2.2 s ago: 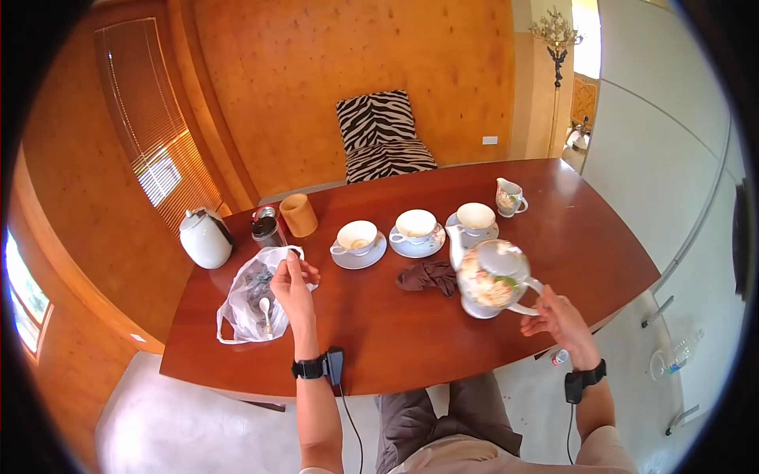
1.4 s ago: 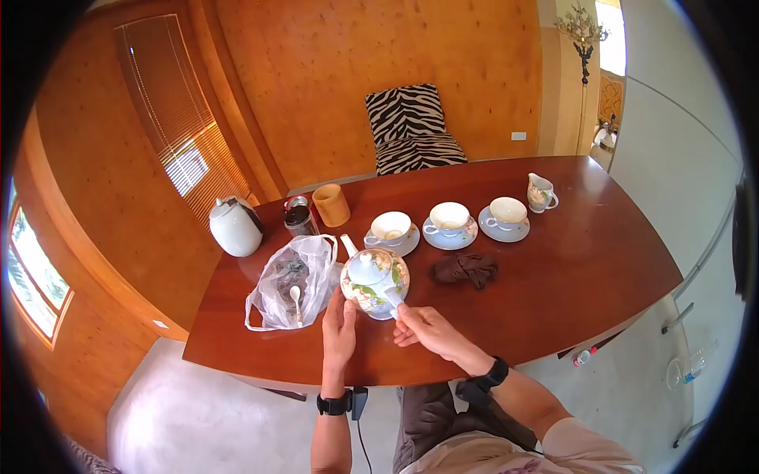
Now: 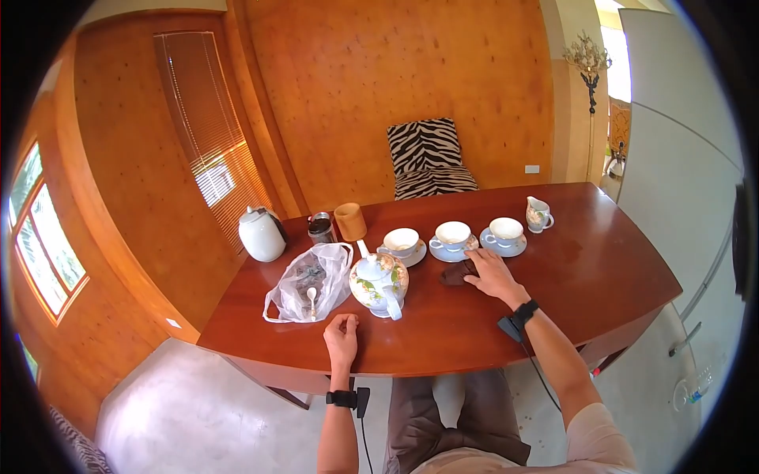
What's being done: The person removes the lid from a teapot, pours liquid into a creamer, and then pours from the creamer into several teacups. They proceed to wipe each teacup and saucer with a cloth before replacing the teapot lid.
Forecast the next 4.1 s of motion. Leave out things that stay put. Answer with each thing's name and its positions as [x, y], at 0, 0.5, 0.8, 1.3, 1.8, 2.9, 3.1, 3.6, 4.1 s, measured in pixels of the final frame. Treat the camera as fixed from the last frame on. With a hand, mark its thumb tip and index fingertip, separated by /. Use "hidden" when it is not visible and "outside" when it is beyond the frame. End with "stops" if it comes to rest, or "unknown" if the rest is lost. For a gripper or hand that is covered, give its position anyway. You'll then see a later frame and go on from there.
porcelain teapot lid: [375, 267] [372, 267] [370, 267] [373, 255] [429, 300] [432, 296] stops
small white spoon: [312, 299] [312, 299] [312, 299] [312, 299] [312, 299] [309, 295] [309, 294] [330, 266] [370, 270]
left hand: [352, 317]/[355, 319] [351, 317]/[354, 319] [351, 318]/[354, 319] [352, 317]/[356, 319] [352, 317]/[356, 318] [298, 298]/[293, 303] [306, 305]/[304, 313] [313, 279]/[315, 288] [351, 283]/[347, 284]
right hand: [468, 274]/[467, 254] [369, 262]/[378, 255] [365, 261]/[368, 257] [373, 251]/[375, 240] [427, 296]/[431, 290] [439, 286]/[441, 280] stops

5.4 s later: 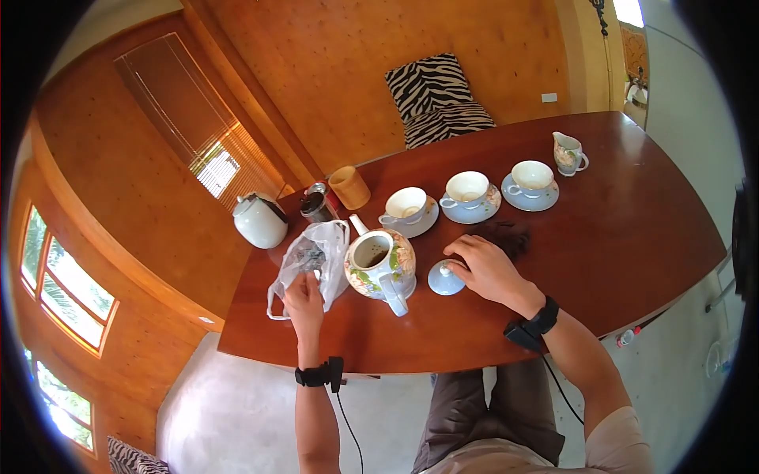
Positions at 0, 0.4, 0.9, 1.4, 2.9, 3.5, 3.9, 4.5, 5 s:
floral porcelain teapot: [379, 265] [379, 265] [379, 265] [379, 265] [467, 288] [610, 245] [633, 233] stops
porcelain teapot lid: [446, 277] [438, 277] [453, 269] [378, 242] [675, 185] stops
left hand: [312, 274]/[313, 291] [306, 235]/[322, 249] [319, 239]/[333, 254] [330, 239]/[340, 251] [421, 283]/[421, 256] [593, 208]/[587, 208] [611, 189]/[607, 194] [588, 169]/[581, 174] [594, 181]/[593, 178]
right hand: [452, 265]/[453, 254] [446, 272]/[445, 257] [446, 257]/[440, 261] [360, 241]/[358, 229] [536, 293]/[538, 329] [662, 259]/[654, 297] [677, 247]/[668, 282] stops

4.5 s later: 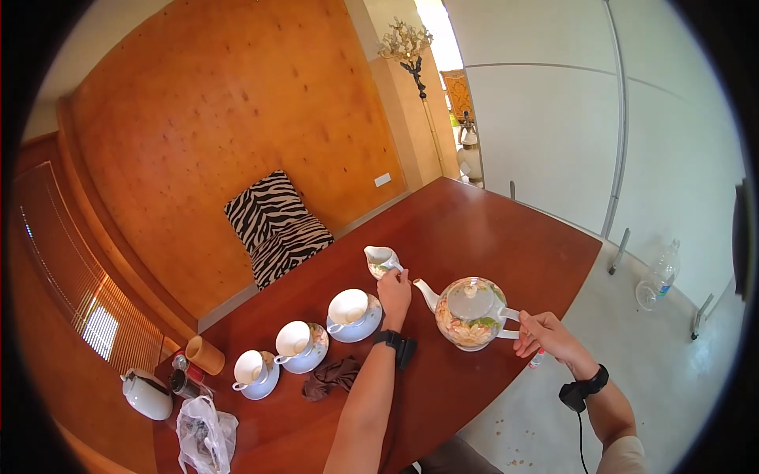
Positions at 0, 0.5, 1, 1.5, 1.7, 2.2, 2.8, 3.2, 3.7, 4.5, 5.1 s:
floral porcelain teapot: [471, 315] [470, 315] [473, 314] [464, 299] [453, 275] [439, 253] [429, 239] [430, 246] [427, 243] [442, 264] [460, 266]
left hand: [407, 270]/[403, 277] [416, 280]/[414, 277] [457, 332]/[446, 302] [458, 329]/[447, 284] [451, 305]/[429, 262] [441, 281]/[401, 245] [435, 263]/[386, 232] [433, 271]/[390, 241] [432, 269]/[385, 237] [437, 286]/[422, 245] [450, 283]/[449, 253]
right hand: [524, 311]/[522, 344] [524, 309]/[523, 343] [525, 309]/[522, 340] [499, 277]/[513, 308] [474, 246]/[493, 277] [431, 216]/[466, 241] [411, 196]/[454, 219] [410, 210]/[452, 231] [407, 204]/[449, 225] [477, 242]/[491, 271] [501, 256]/[503, 284]

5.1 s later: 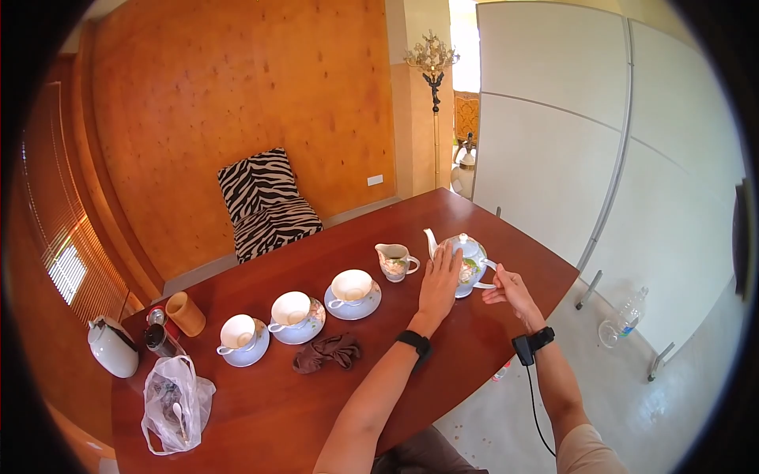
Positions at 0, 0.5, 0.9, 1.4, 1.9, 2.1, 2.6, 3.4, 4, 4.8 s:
small floral creamer jug: [394, 262] [394, 262] [394, 262] [394, 262] [396, 264] [407, 274] [321, 318] [255, 327] [256, 326] [248, 324]
left hand: [452, 277]/[457, 251] [440, 312]/[440, 286] [333, 368]/[345, 373] [273, 366]/[283, 368] [268, 367]/[277, 365] [270, 367]/[277, 366] [295, 373]/[269, 338] [277, 366]/[233, 336] [274, 366]/[233, 334] [270, 366]/[226, 335]
right hand: [501, 262]/[498, 286] [511, 282]/[510, 284] [428, 335]/[431, 330] [414, 270]/[425, 258] [407, 268]/[405, 278] [419, 273]/[418, 284] [343, 306]/[346, 321] [242, 307]/[267, 319] [254, 306]/[274, 323] [243, 305]/[266, 318]

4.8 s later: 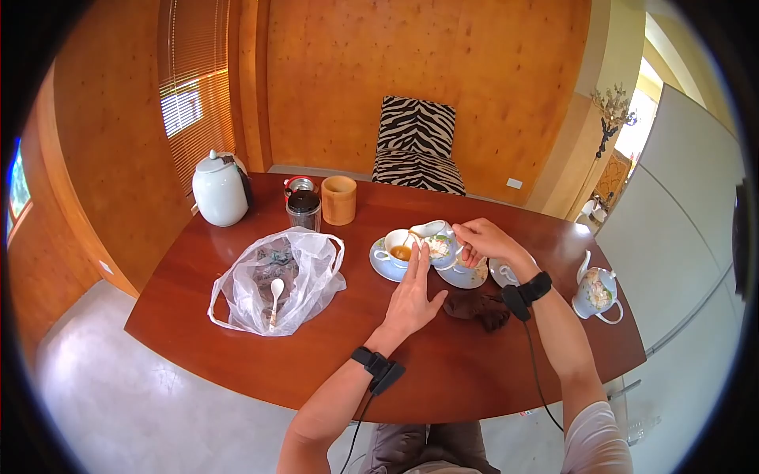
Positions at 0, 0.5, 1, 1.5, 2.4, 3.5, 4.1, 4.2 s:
small floral creamer jug: [436, 244] [490, 254] [508, 258] [511, 252] [558, 267] [552, 257] [547, 251] [547, 251]
left hand: [444, 293]/[421, 243] [493, 303]/[476, 252] [509, 301]/[488, 258] [512, 296]/[503, 248] [554, 309]/[541, 268] [512, 325]/[515, 321] [499, 316]/[500, 313] [496, 311]/[494, 314]
right hand: [454, 226]/[463, 248] [512, 238]/[516, 261] [515, 236]/[522, 256] [533, 243]/[532, 263] [562, 251]/[569, 269] [565, 258]/[556, 270] [571, 268]/[572, 261] [568, 270]/[565, 268]

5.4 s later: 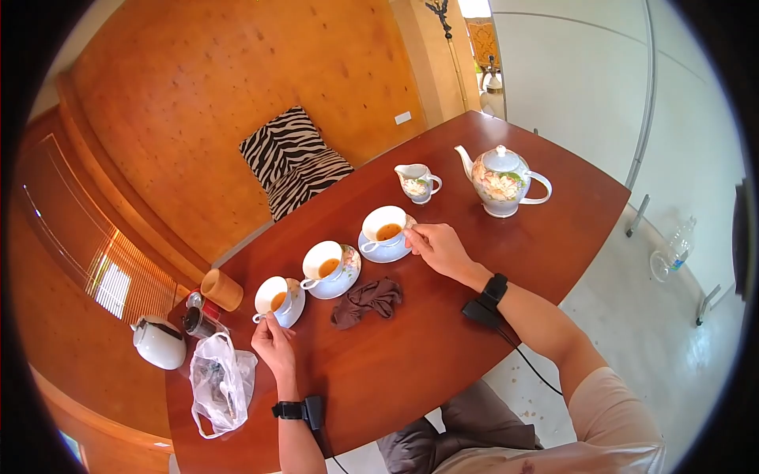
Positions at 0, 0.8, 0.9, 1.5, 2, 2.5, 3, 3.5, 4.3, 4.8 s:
floral porcelain teapot: [500, 182] [500, 182] [500, 182] [504, 215] [459, 229] [449, 227] stops
porcelain teapot lid: [500, 160] [500, 160] [500, 160] [500, 160] [500, 160] [500, 160] [448, 198] [477, 169] [523, 232] [520, 241]
left hand: [268, 313]/[284, 330] [266, 314]/[283, 326] [268, 313]/[283, 326] [277, 312]/[286, 330] [281, 313]/[290, 332] [286, 314]/[295, 333] [287, 314]/[296, 333] [289, 314]/[297, 331] [295, 315]/[302, 334] [297, 316]/[304, 334]
right hand: [407, 232]/[411, 245] [533, 172]/[540, 165] [540, 169]/[544, 175] [550, 202]/[552, 234] [506, 217]/[511, 250] [494, 219]/[500, 248] [440, 196]/[449, 180] [476, 168]/[480, 157] [525, 226]/[531, 218] [524, 227]/[528, 212]

